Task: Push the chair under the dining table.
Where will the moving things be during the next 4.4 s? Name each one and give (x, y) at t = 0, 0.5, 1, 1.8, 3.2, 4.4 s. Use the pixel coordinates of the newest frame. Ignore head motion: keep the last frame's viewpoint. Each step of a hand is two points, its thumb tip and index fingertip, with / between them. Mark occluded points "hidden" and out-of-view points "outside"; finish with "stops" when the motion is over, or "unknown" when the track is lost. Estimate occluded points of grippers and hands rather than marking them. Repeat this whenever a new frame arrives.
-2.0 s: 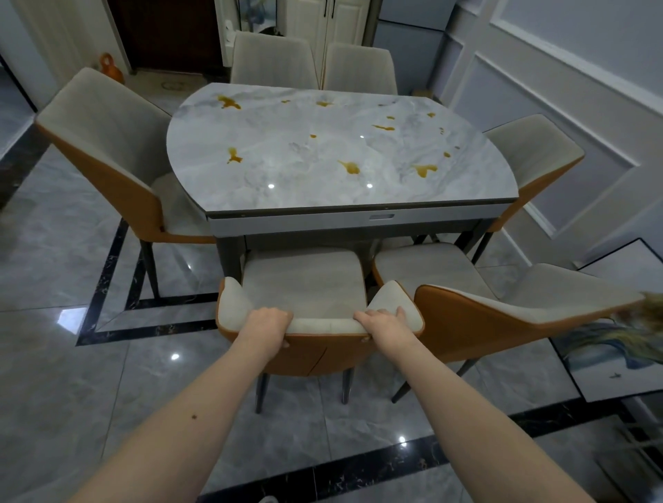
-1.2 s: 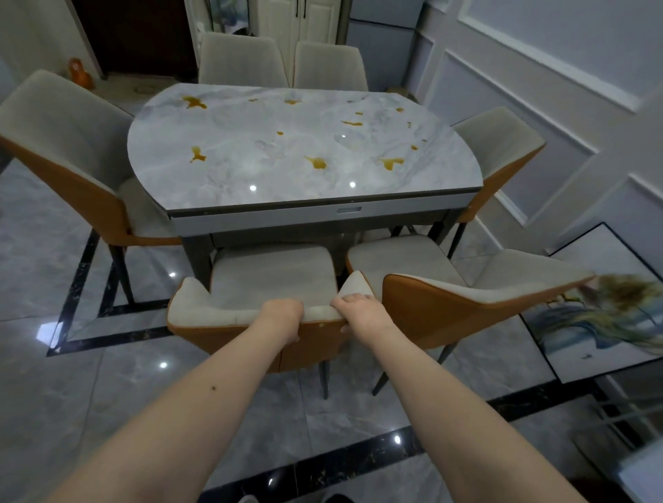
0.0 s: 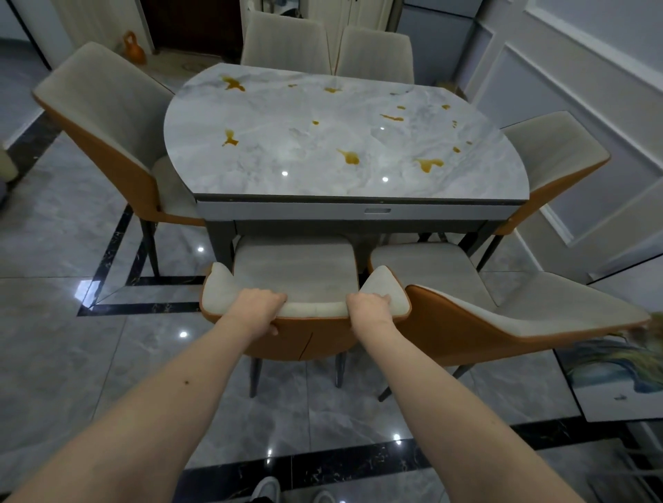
grey and orange dining chair: (300, 301) (304, 293) stops
left hand: (277, 326)/(279, 303) (281, 311)/(284, 292) (285, 314)/(286, 293) (276, 314)/(284, 289) (282, 302)/(290, 283) (322, 315)/(321, 284)
right hand: (366, 319)/(356, 301) (367, 307)/(356, 294) (368, 305)/(358, 293) (371, 305)/(359, 290) (370, 298)/(360, 283) (390, 304)/(380, 278)

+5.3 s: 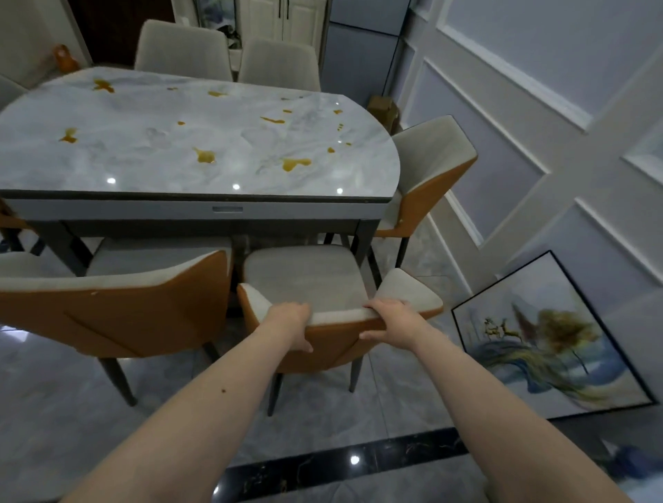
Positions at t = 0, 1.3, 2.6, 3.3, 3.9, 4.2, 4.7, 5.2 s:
grey and orange dining chair: (323, 311) (315, 294) (307, 277) stops
left hand: (315, 344)/(306, 311) (292, 303)/(290, 291) (277, 283)/(275, 271) (275, 280)/(273, 269) (275, 285)/(273, 272) stops
right hand: (359, 331)/(364, 305) (372, 297)/(356, 285) (348, 283)/(339, 273) (348, 280)/(338, 270) (349, 283)/(340, 274) stops

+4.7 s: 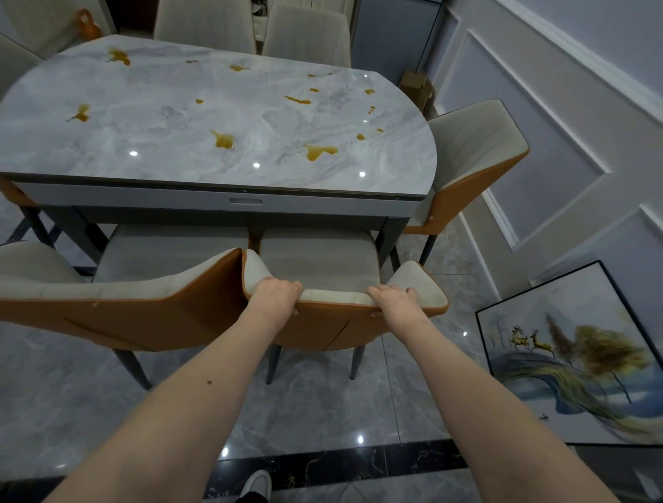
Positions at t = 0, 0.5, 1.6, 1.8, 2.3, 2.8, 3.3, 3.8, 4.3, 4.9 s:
left hand: (294, 303)/(292, 289) (295, 303)/(292, 288) (299, 296)/(298, 281) (300, 293)/(298, 279) (299, 292)/(298, 278) (299, 296)/(297, 279) (301, 297)/(302, 277) (279, 304)/(294, 265) (249, 293)/(256, 272) (248, 278)/(256, 248)
right hand: (378, 305)/(368, 296) (377, 304)/(367, 295) (384, 300)/(368, 286) (384, 297)/(369, 282) (381, 297)/(371, 284) (377, 298)/(370, 284) (378, 300)/(376, 283) (336, 298)/(335, 281) (307, 297)/(305, 277) (314, 296)/(315, 276)

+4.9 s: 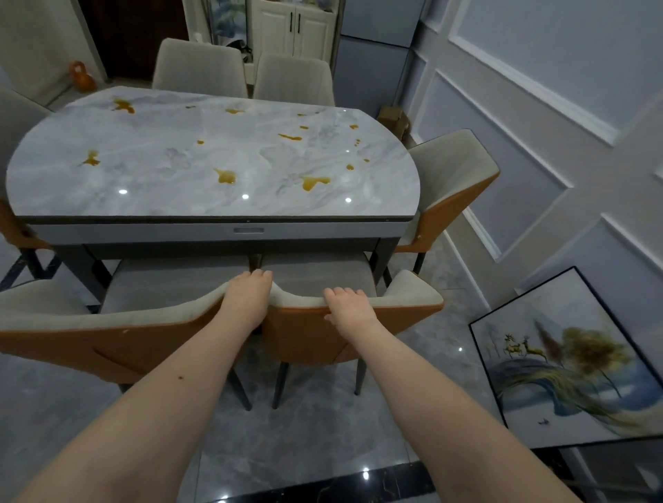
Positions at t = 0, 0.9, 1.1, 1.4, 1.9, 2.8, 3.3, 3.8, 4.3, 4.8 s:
grey and orange dining chair: (329, 304) (455, 201) stops
grey and orange dining chair: (446, 191) (446, 191) (446, 191) (446, 191) (446, 191) (447, 174) (447, 180) (446, 179) (442, 178) (438, 179)
left hand: (265, 298)/(271, 271) (496, 245)/(494, 245) (499, 218)/(495, 217) (498, 184)/(492, 180) (499, 156)/(484, 158) (495, 157)/(470, 165) (496, 166)/(475, 166) (490, 166)/(477, 168) (484, 165)/(473, 167) (481, 170)/(468, 169)
right hand: (326, 311)/(325, 292) (546, 266)/(541, 253) (538, 233)/(535, 220) (533, 187)/(530, 178) (511, 150)/(501, 142) (483, 158)/(464, 161) (481, 161)/(468, 163) (481, 162)/(468, 161) (476, 160)/(463, 159) (465, 153)/(455, 151)

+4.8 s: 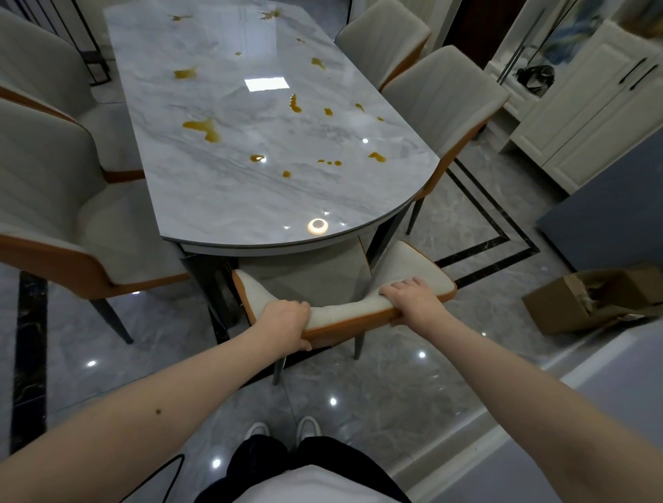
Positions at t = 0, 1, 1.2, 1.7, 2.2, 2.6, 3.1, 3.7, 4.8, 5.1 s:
grey and orange dining chair: (334, 298) (337, 293) (337, 293) (337, 293) (337, 293) (337, 293) (338, 293) (339, 294) (339, 304) (330, 318)
left hand: (314, 338)/(303, 308) (333, 324)/(321, 307) (333, 328)/(321, 303) (336, 340)/(325, 306) (342, 331)/(327, 302) (340, 333)/(326, 303) (336, 328)/(327, 307) (337, 332)/(329, 313) (380, 304)/(361, 296) (427, 244)/(415, 241)
right hand: (389, 316)/(377, 293) (412, 297)/(392, 282) (412, 296)/(393, 283) (376, 323)/(369, 295) (371, 323)/(363, 297) (370, 323)/(363, 297) (372, 322)/(364, 301) (377, 323)/(369, 305) (399, 302)/(395, 285) (443, 242)/(435, 232)

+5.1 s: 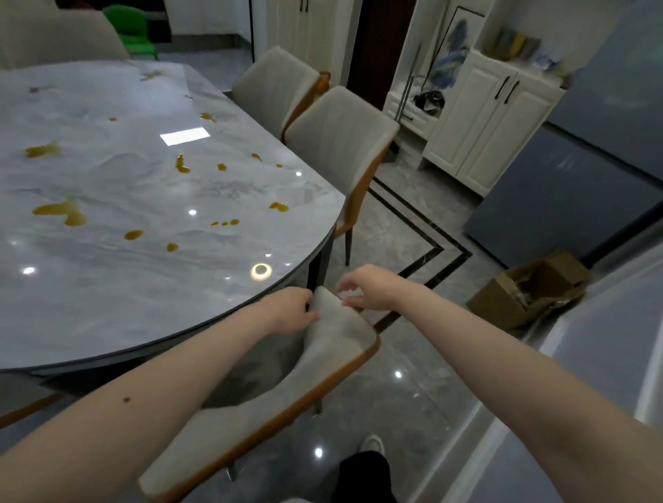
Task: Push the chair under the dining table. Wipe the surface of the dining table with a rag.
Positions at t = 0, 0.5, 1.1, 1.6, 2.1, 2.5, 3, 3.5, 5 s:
mauve cloth rag: hidden hidden hidden (569, 81) (569, 81) (569, 81) (569, 76) (569, 89) (488, 104)
left hand: (322, 311)/(314, 306) (444, 216)/(431, 212) (490, 150)/(478, 148) (526, 112)/(517, 111) (505, 82)/(500, 82) (518, 69)/(515, 68) (555, 68)/(557, 68) (566, 77)/(581, 75) (499, 96)/(497, 96)
right hand: (344, 300)/(336, 289) (462, 219)/(452, 207) (498, 161)/(492, 155) (537, 119)/(533, 115) (513, 88)/(512, 85) (529, 70)/(531, 69) (564, 76)/(567, 77) (568, 86)/(573, 89) (489, 94)/(491, 99)

